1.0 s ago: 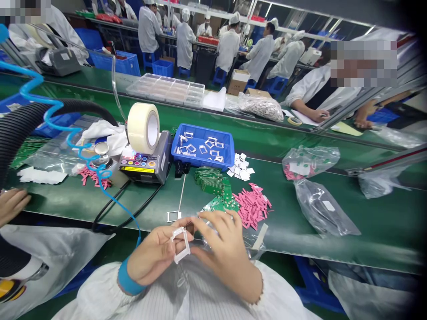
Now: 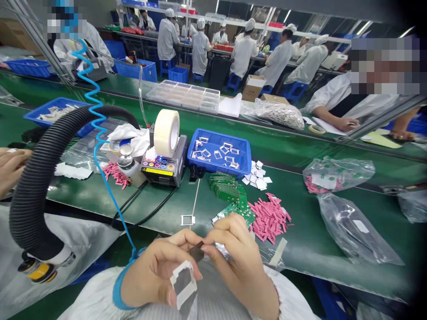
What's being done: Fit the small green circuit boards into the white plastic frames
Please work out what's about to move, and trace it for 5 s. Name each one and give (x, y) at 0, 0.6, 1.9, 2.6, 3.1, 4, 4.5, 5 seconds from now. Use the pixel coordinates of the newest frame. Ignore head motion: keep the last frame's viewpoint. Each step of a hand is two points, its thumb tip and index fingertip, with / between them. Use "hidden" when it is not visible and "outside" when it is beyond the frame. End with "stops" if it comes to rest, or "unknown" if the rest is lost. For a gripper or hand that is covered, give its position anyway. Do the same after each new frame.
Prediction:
white plastic frame: (183, 284) (191, 279) (187, 257) (197, 280) (197, 263) (208, 232) (191, 247) (181, 236)
dark glass display panel: (197, 252) (201, 248) (215, 226) (200, 279) (198, 263) (208, 231) (191, 246) (181, 236)
white backlight sheet: hidden hidden hidden hidden hidden (250, 198) (195, 220) (193, 221)
left hand: (172, 307)/(199, 282) (186, 297)/(209, 280) (185, 257)/(201, 251) (206, 253)/(216, 289) (201, 241)/(213, 254) (201, 229)/(217, 222) (182, 248)/(201, 243) (173, 235)/(192, 223)
right hand: (208, 241)/(207, 246) (210, 235)/(208, 244) (222, 234)/(221, 224) (210, 284)/(193, 265) (209, 310)/(184, 259) (253, 193)/(249, 196) (204, 223)/(193, 211) (228, 241)/(225, 247)

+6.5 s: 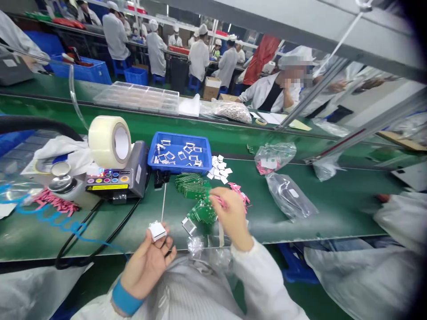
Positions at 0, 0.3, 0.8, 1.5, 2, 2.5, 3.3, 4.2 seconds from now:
white plastic frame: (157, 232) (159, 233) (155, 243) (145, 239) (131, 255) (26, 308) (127, 244) (139, 233)
dark glass display panel: hidden hidden hidden hidden hidden (26, 308) (127, 244) (139, 233)
white backlight sheet: (157, 230) (159, 232) (155, 242) (145, 238) hidden hidden hidden hidden
pink rubber connector strip: hidden hidden (171, 246) (152, 245) (133, 260) hidden hidden hidden
left hand: (155, 227)/(164, 223) (153, 229)/(165, 223) (145, 243)/(164, 229) (132, 242)/(150, 225) (117, 279)/(122, 260) (27, 316)/(28, 295) (121, 248)/(126, 231) (136, 232)/(141, 222)
right hand: (207, 198)/(205, 197) (226, 191)/(225, 194) (178, 233)/(181, 241) (145, 254)/(150, 233) (133, 267)/(130, 260) (120, 192)/(126, 198) (120, 270)/(123, 280) (136, 243)/(133, 224)

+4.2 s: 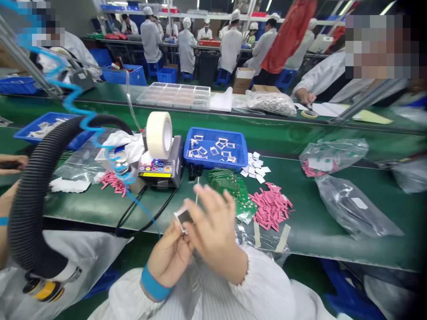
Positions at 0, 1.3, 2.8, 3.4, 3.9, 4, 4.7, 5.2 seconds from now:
white plastic frame: (185, 219) (204, 226) hidden hidden hidden hidden hidden hidden
white plastic frame: (191, 216) (191, 216) (191, 216) (192, 219) (158, 258) (153, 257) (117, 299) (78, 291)
dark glass display panel: hidden hidden hidden hidden hidden hidden (126, 267) (82, 287)
left hand: (181, 217)/(184, 209) (199, 222)/(208, 216) (166, 210)/(169, 208) (196, 224)/(198, 216) (166, 256)/(170, 251) (156, 252)/(166, 247) (114, 292)/(120, 283) (92, 276)/(92, 273)
right hand: (184, 226)/(181, 209) (255, 175)/(256, 176) (246, 138)/(247, 135) (209, 189)/(205, 181) (204, 181)/(203, 182) (205, 183)/(201, 184) (117, 270)/(120, 265) (72, 290)/(77, 289)

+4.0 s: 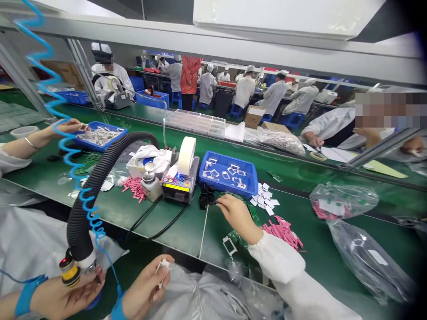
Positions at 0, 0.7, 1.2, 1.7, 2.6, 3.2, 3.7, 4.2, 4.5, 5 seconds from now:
white plastic frame: (163, 268) (115, 310) (83, 290) (102, 276) (220, 302) (219, 295) (204, 252) (206, 258) (195, 263) (207, 286)
dark glass display panel: hidden (130, 276) (87, 286) (108, 268) (231, 271) (225, 268) (217, 247) (220, 252) (218, 257) (217, 258)
left hand: (167, 262)/(174, 262) (114, 301)/(121, 293) (99, 277)/(97, 274) (102, 273)/(112, 262) (215, 314)/(230, 302) (220, 303)/(233, 293) (197, 238)/(212, 250) (198, 246)/(216, 259) (184, 247)/(204, 265) (198, 307)/(219, 288)
right hand: (218, 204)/(214, 204) (122, 277)/(124, 273) (79, 287)/(81, 288) outside/(107, 303) (241, 262)/(241, 269) (232, 255)/(231, 262) (242, 260)/(241, 270) (216, 259)/(218, 245) (227, 280)/(221, 247) (225, 248)/(224, 254)

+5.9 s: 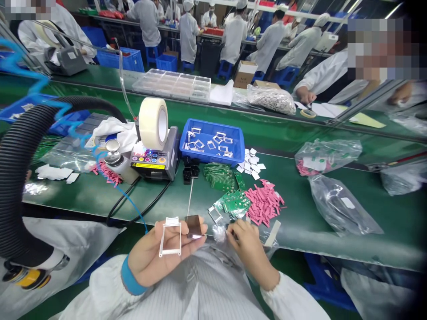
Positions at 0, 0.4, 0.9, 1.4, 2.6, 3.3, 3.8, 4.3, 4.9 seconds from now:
white plastic frame: (171, 237) (181, 250) (175, 236) (181, 246) (179, 212) (176, 206) (175, 224) (188, 235) (193, 228)
dark glass display panel: (193, 227) (197, 234) (207, 214) (182, 248) (179, 212) (176, 206) (175, 224) (188, 235) (193, 228)
white backlight sheet: hidden hidden hidden hidden (237, 214) (217, 211) (205, 209) (199, 217) (208, 220)
left hand: (160, 220)/(185, 227) (174, 233)/(198, 244) (166, 239)/(190, 221) (163, 253)/(194, 249) (166, 214)/(184, 201) (167, 206)/(177, 195) (163, 223)/(186, 215) (176, 232)/(196, 230) (182, 217)/(200, 223)
right hand: (230, 231)/(231, 237) (191, 251)/(188, 222) (211, 220)/(209, 203) (190, 257)/(181, 232) (234, 213)/(221, 213) (202, 228)/(193, 231) (207, 208)/(203, 215) (205, 210)/(196, 202) (233, 233)/(233, 239)

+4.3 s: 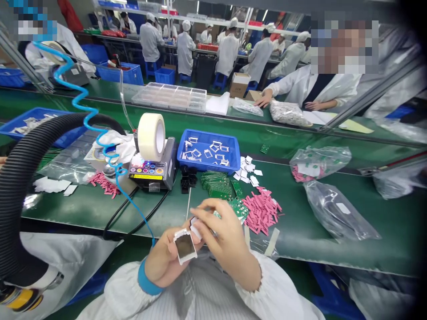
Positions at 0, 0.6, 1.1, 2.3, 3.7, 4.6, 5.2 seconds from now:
white plastic frame: (185, 246) (190, 239) (190, 244) (192, 228) (181, 228) (173, 226) (168, 244)
dark glass display panel: (185, 246) (190, 239) (190, 243) hidden hidden hidden hidden
white backlight sheet: (195, 228) (204, 230) (203, 229) (192, 227) (181, 226) (173, 225) hidden
pink rubber connector strip: hidden hidden hidden hidden hidden (177, 235) (168, 248)
left hand: (173, 244)/(193, 241) (179, 228)/(197, 233) (181, 238)/(201, 239) (184, 219)/(198, 222) (170, 221)/(188, 222) (163, 223)/(179, 217) (158, 260)/(167, 241)
right hand: (201, 220)/(192, 212) (231, 242)/(230, 249) (208, 220)/(201, 227) (211, 220)/(209, 209) (201, 224)/(198, 228) (178, 249)/(176, 229) (163, 255)/(171, 245)

